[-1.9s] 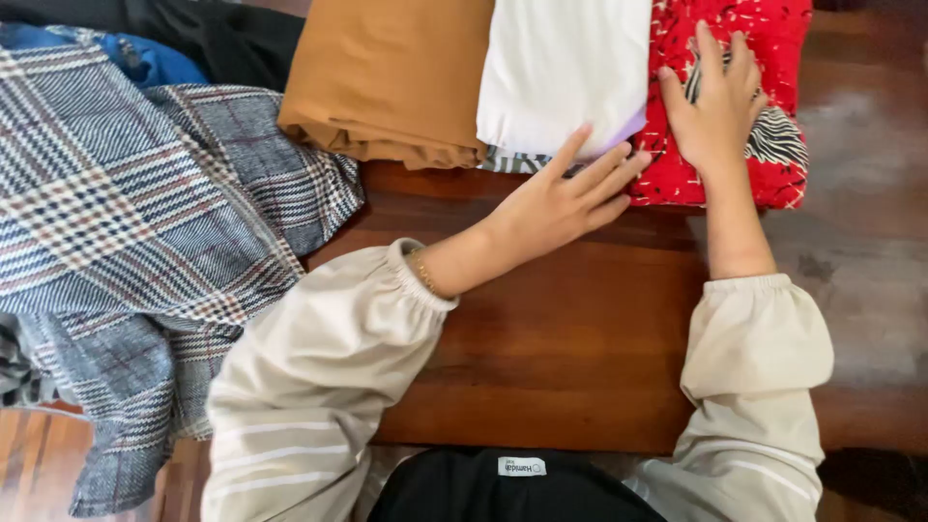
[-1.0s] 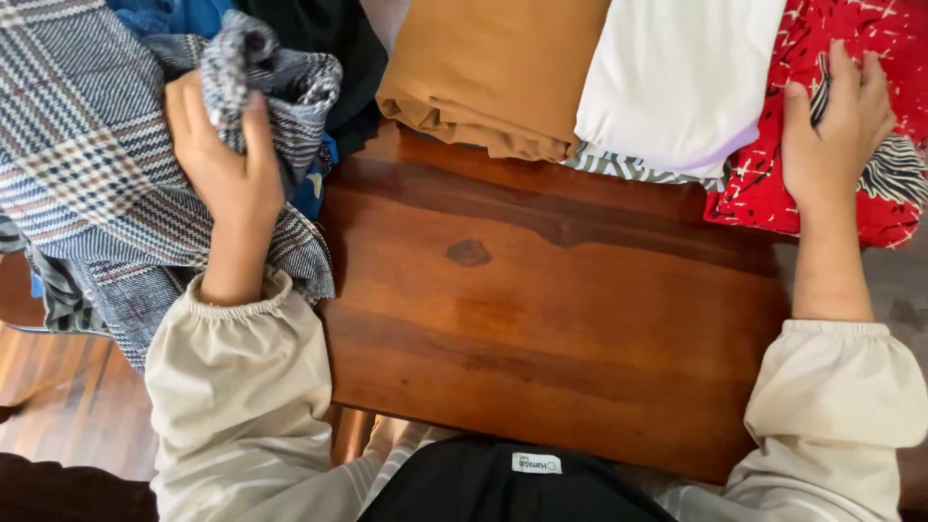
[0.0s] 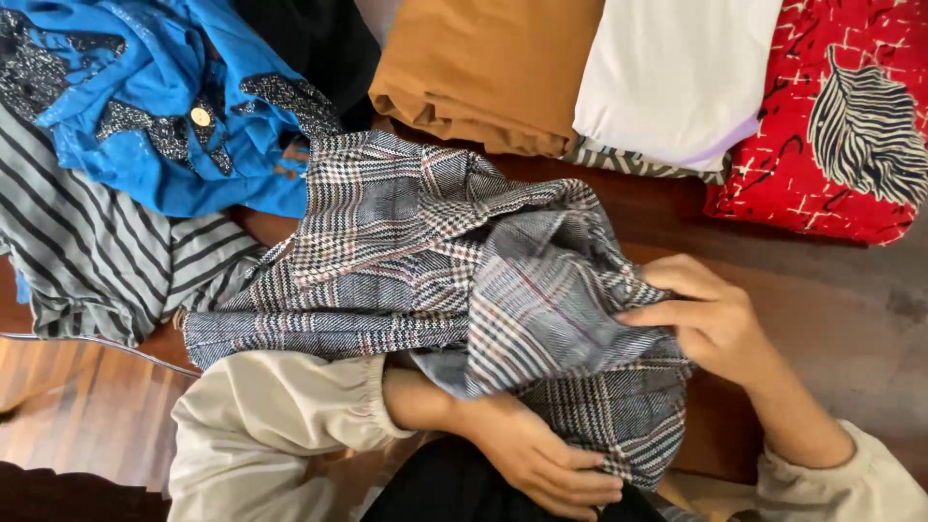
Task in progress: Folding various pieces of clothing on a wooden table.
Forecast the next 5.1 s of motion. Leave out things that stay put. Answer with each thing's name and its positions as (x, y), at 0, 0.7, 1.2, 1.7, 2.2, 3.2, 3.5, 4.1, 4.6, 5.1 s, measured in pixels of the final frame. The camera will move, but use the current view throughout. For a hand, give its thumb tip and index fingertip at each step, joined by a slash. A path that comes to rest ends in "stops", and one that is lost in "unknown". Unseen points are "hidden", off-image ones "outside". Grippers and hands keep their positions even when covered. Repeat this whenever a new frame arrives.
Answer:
grey plaid garment with gold buttons: (471, 290) (631, 283) (629, 274) (629, 274) (634, 278) (626, 270) (635, 273) (626, 276) (632, 274) (621, 271)
left hand: (560, 485)/(600, 513) (495, 265)/(526, 228) (485, 230)/(495, 237) (493, 247)/(494, 237) (484, 251)/(490, 240) (469, 233)/(477, 227) (474, 223)/(482, 214) (463, 225)/(467, 216) (459, 213)/(466, 215) (470, 225)/(469, 224)
right hand: (675, 321)/(628, 312) outside/(918, 244) (643, 289)/(646, 234) (646, 287)/(650, 237) (657, 291)/(669, 263) (652, 292)/(618, 294) (645, 294)/(633, 273) (645, 292)/(653, 276) (706, 269)/(726, 277) (630, 312)/(647, 275)

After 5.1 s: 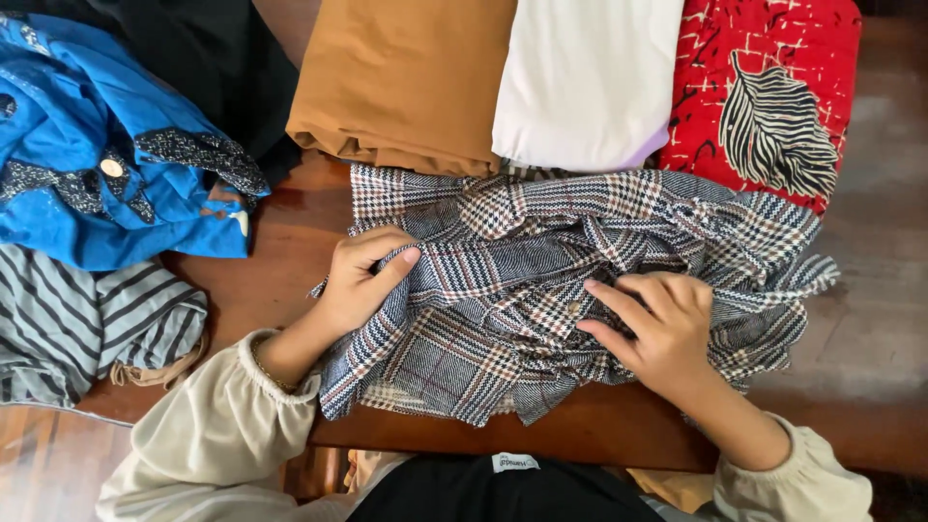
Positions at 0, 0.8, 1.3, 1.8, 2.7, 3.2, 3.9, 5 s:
grey plaid garment with gold buttons: (563, 287) (572, 290) (561, 291) (561, 289) (561, 291) (569, 291) (573, 292) (579, 303)
left hand: (413, 253)/(413, 251) (451, 305)/(476, 285) outside outside outside (515, 357)/(561, 345) (516, 354)/(577, 351) (514, 340)/(541, 331)
right hand: (581, 324)/(592, 286) (589, 313)/(590, 301) (601, 316)/(603, 304) (599, 315)/(602, 303) (599, 316)/(601, 302) (610, 314)/(606, 303) (595, 330)/(598, 317) (696, 282)/(729, 238)

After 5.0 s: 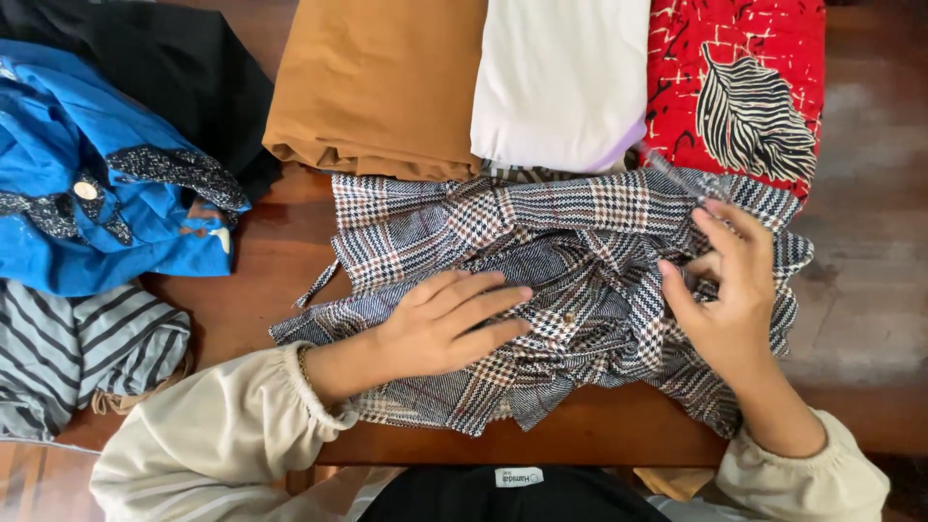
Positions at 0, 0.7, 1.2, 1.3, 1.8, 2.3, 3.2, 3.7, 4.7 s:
left hand: (498, 331)/(523, 320) (503, 360)/(549, 350) (508, 369)/(555, 360) stops
right hand: (670, 262)/(698, 216) (586, 318)/(572, 311) (594, 315)/(577, 311) (597, 317)/(580, 311) (597, 320)/(580, 312) stops

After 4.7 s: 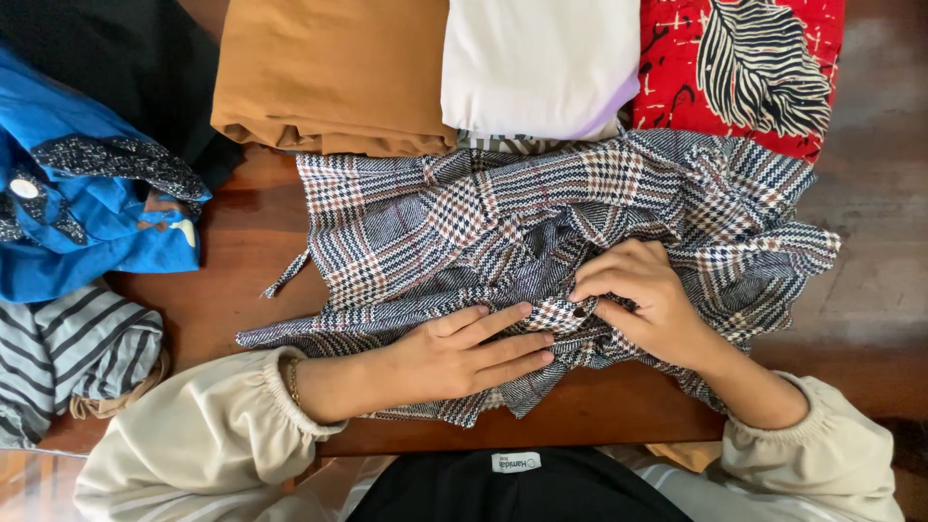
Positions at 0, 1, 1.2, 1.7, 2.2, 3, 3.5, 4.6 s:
grey plaid garment with gold buttons: (544, 267) (541, 268) (541, 267) (541, 267) (542, 268) (504, 291) (483, 279) (466, 301)
left hand: (500, 359)/(551, 348) (504, 350)/(551, 338) (503, 350)/(549, 338) (502, 347)/(548, 337) (499, 342)/(552, 339) (316, 224)/(351, 202) outside/(2, 203) (232, 261)/(193, 243)
right hand: (593, 308)/(579, 300) (584, 314)/(572, 301) (584, 312)/(574, 299) (583, 313)/(577, 300) (582, 313)/(581, 301) (699, 253)/(735, 243) (778, 276)/(836, 216) (510, 254)/(459, 221)

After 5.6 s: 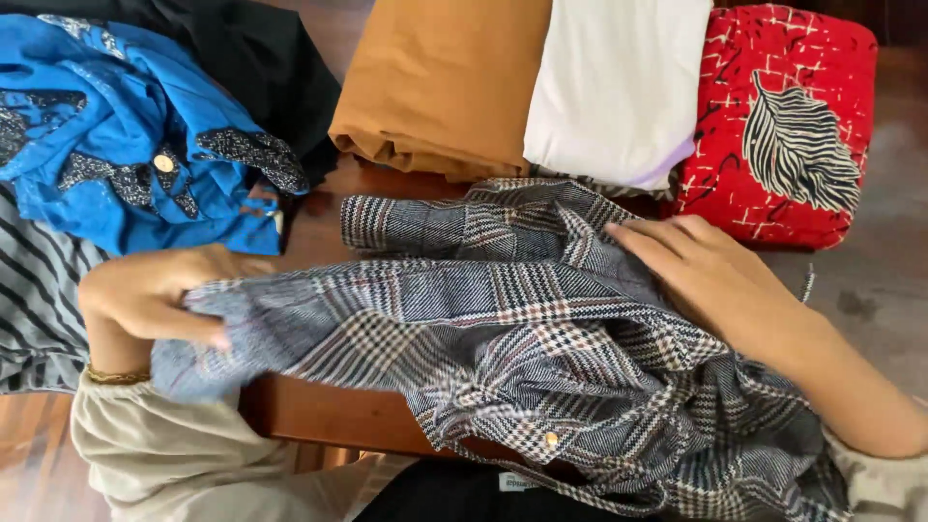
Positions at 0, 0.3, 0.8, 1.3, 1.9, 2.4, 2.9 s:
grey plaid garment with gold buttons: (551, 348) (501, 342) (545, 274) (540, 180) (522, 196) (584, 208) (580, 197)
left hand: (250, 333)/(248, 323) (159, 227)/(187, 210) (171, 62)/(192, 37) outside (399, 298)/(402, 267) (471, 290)/(459, 213) (331, 95)/(351, 65)
right hand: (663, 282)/(609, 220) (637, 319)/(597, 293) unknown

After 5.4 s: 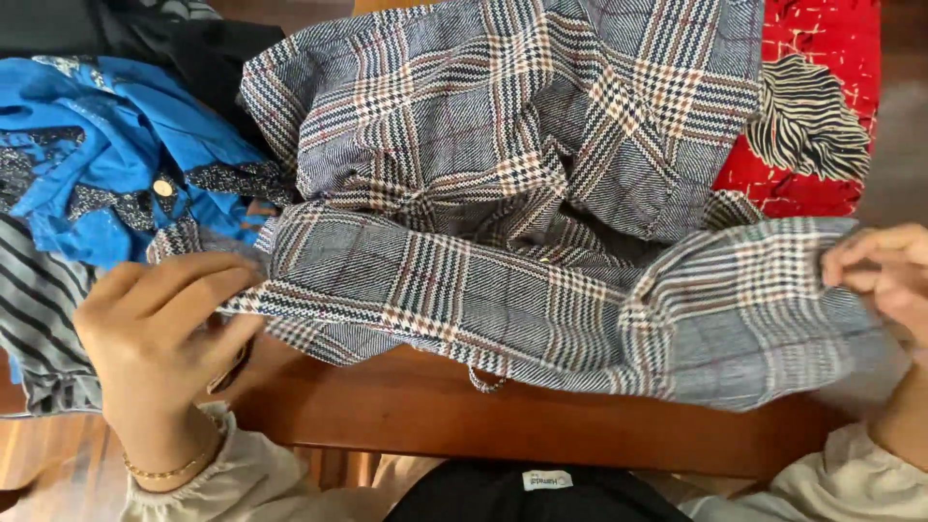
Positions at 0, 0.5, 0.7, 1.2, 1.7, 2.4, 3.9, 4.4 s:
grey plaid garment with gold buttons: (522, 218) (508, 223) (512, 220) (517, 266) (512, 239) (501, 204) (492, 267) (493, 260)
left hand: (261, 299)/(239, 277) (237, 308)/(223, 284) (343, 323)/(332, 232) (316, 417)/(332, 368) (206, 296)/(204, 271) (353, 360)/(365, 312) (289, 388)/(312, 298) (240, 121)/(236, 96)
right hand: (861, 292)/(856, 246) (754, 393)/(757, 306) (703, 400)/(712, 293) (810, 449)/(775, 397) (874, 247)/(879, 237) (685, 350)/(660, 288) (779, 385)/(713, 311) (699, 93)/(766, 15)

